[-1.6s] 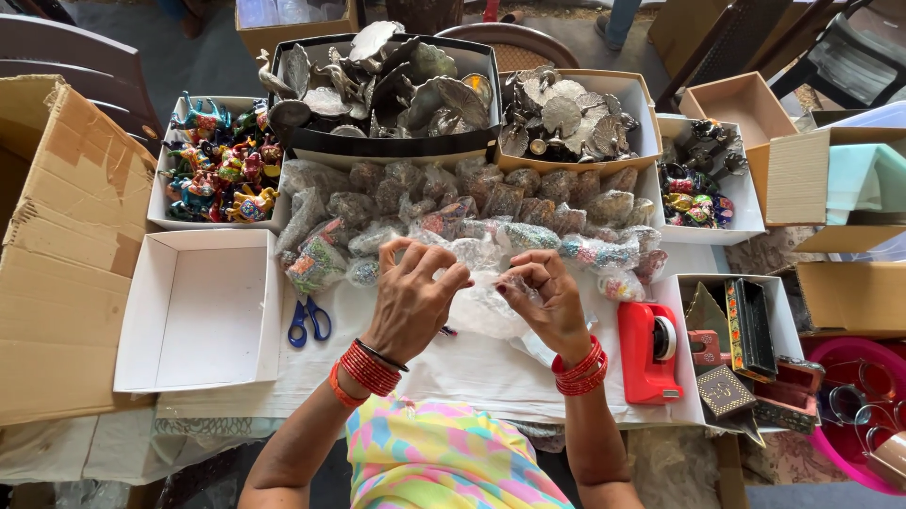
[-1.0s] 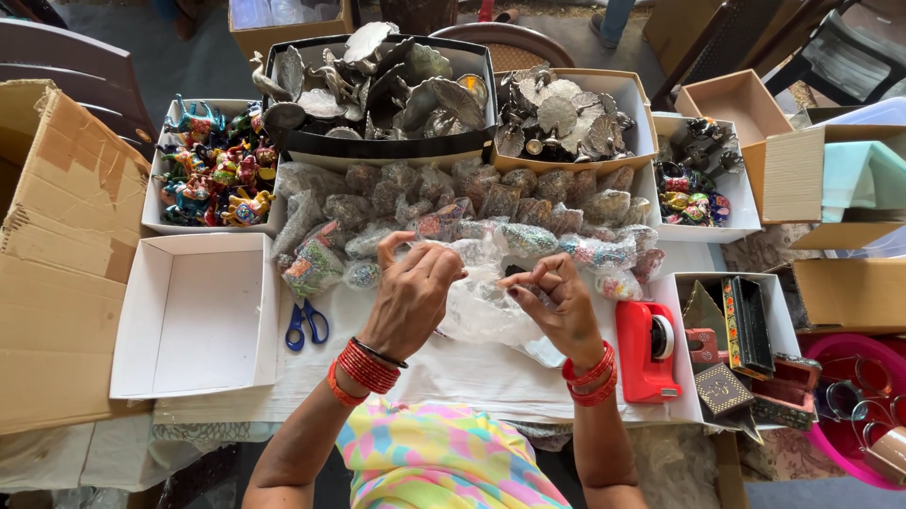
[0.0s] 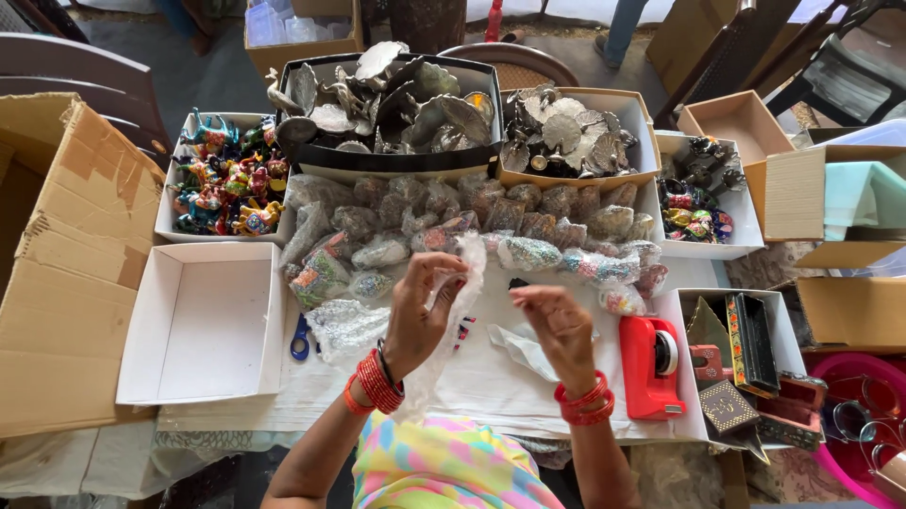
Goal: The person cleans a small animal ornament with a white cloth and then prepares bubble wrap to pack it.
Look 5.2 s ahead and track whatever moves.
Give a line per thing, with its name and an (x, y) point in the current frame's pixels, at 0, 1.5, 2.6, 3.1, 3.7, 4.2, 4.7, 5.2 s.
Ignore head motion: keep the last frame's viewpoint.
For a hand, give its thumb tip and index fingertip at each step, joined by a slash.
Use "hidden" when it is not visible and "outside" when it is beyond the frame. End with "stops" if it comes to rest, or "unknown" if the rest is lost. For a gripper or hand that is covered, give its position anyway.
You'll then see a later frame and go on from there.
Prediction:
clear bubble wrap sheet: (439, 322) (409, 297) (415, 277) (425, 266) (438, 288) (459, 311) (459, 306) (468, 265)
left hand: (461, 282)/(453, 264) (488, 297)/(484, 284) (475, 303)/(473, 278) (446, 298)/(444, 285) (402, 263)/(412, 252) (449, 283)/(456, 287) (481, 311)/(474, 276) (441, 271)/(435, 231)
right hand: (519, 312)/(516, 300) (513, 285)/(513, 278) (554, 275)/(550, 265) (601, 259)/(603, 258) (636, 260)/(634, 254) (538, 289)/(533, 257) (505, 311)/(496, 262) (553, 272)/(554, 268)

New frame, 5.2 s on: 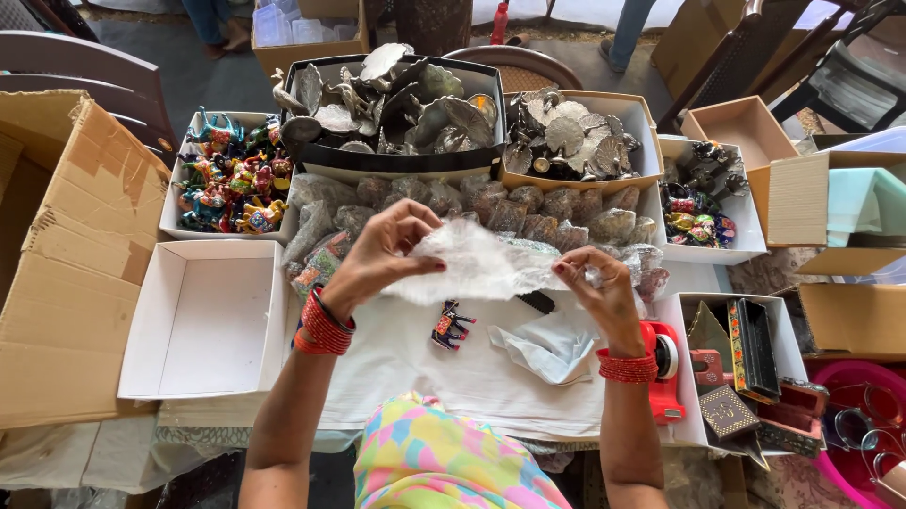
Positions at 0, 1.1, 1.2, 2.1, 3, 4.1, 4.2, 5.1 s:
clear bubble wrap sheet: (470, 264) (465, 249) (463, 250) (457, 270) (445, 310) (447, 261) (447, 255) (416, 256)
left hand: (442, 270)/(437, 230) (419, 225)/(419, 203) (416, 225)/(416, 194) (403, 216)/(399, 199) (395, 252)/(451, 235) (445, 319)/(447, 289) (437, 321)/(437, 300) (489, 289)/(491, 294)
right hand: (555, 272)/(555, 268) (567, 286)/(571, 276) (569, 285)/(573, 280) (593, 273)/(576, 278) (598, 288)/(591, 282) (589, 277)/(577, 260) (589, 279)/(576, 264) (495, 313)/(499, 304)

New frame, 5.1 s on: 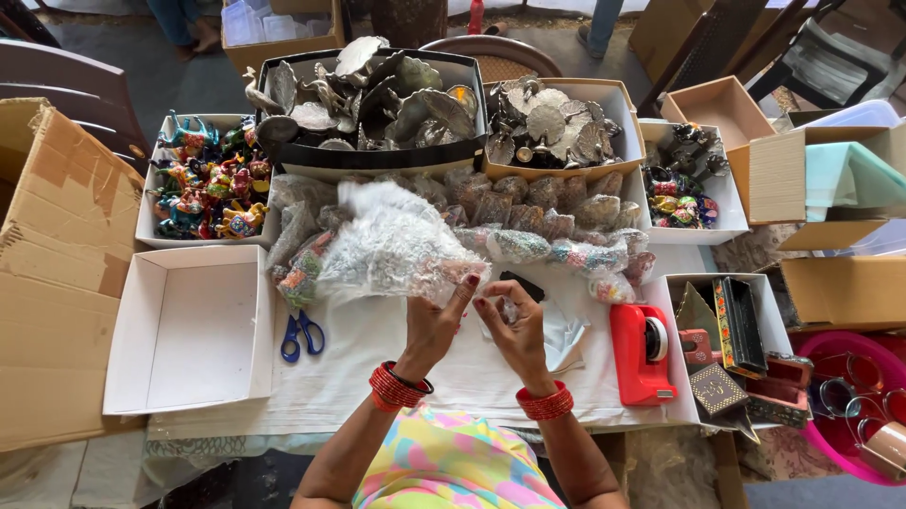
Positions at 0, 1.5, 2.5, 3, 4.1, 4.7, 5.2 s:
clear bubble wrap sheet: (396, 250) (386, 266) (398, 274) (385, 275) (361, 282) (368, 264) (368, 282)
left hand: (472, 280)/(474, 286) (461, 295)/(465, 284) (475, 295)/(469, 275) (466, 291)/(458, 274) (433, 278)/(440, 277) (465, 278)/(461, 284) (456, 292)/(452, 274)
right hand: (478, 305)/(483, 295) (503, 294)/(488, 292) (502, 290)/(502, 292) (506, 290)/(503, 294) (493, 303)/(509, 284) (479, 305)/(483, 290) (483, 302)/(488, 302)

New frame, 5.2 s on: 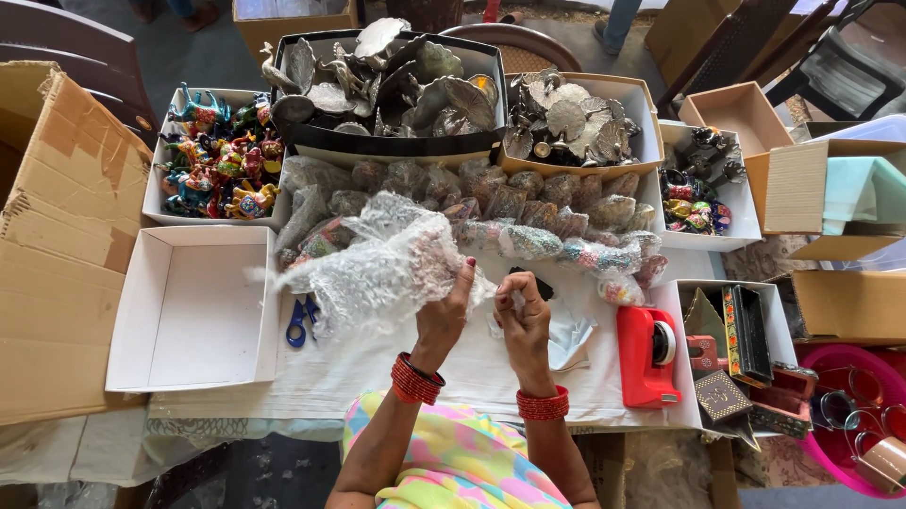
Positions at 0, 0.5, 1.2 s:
clear bubble wrap sheet: (379, 269) (363, 249) (380, 243)
left hand: (468, 283)/(464, 264) (461, 259)/(450, 255) (459, 297)/(450, 285)
right hand: (496, 295)/(501, 295) (503, 309)/(506, 315) (575, 290)/(572, 266)

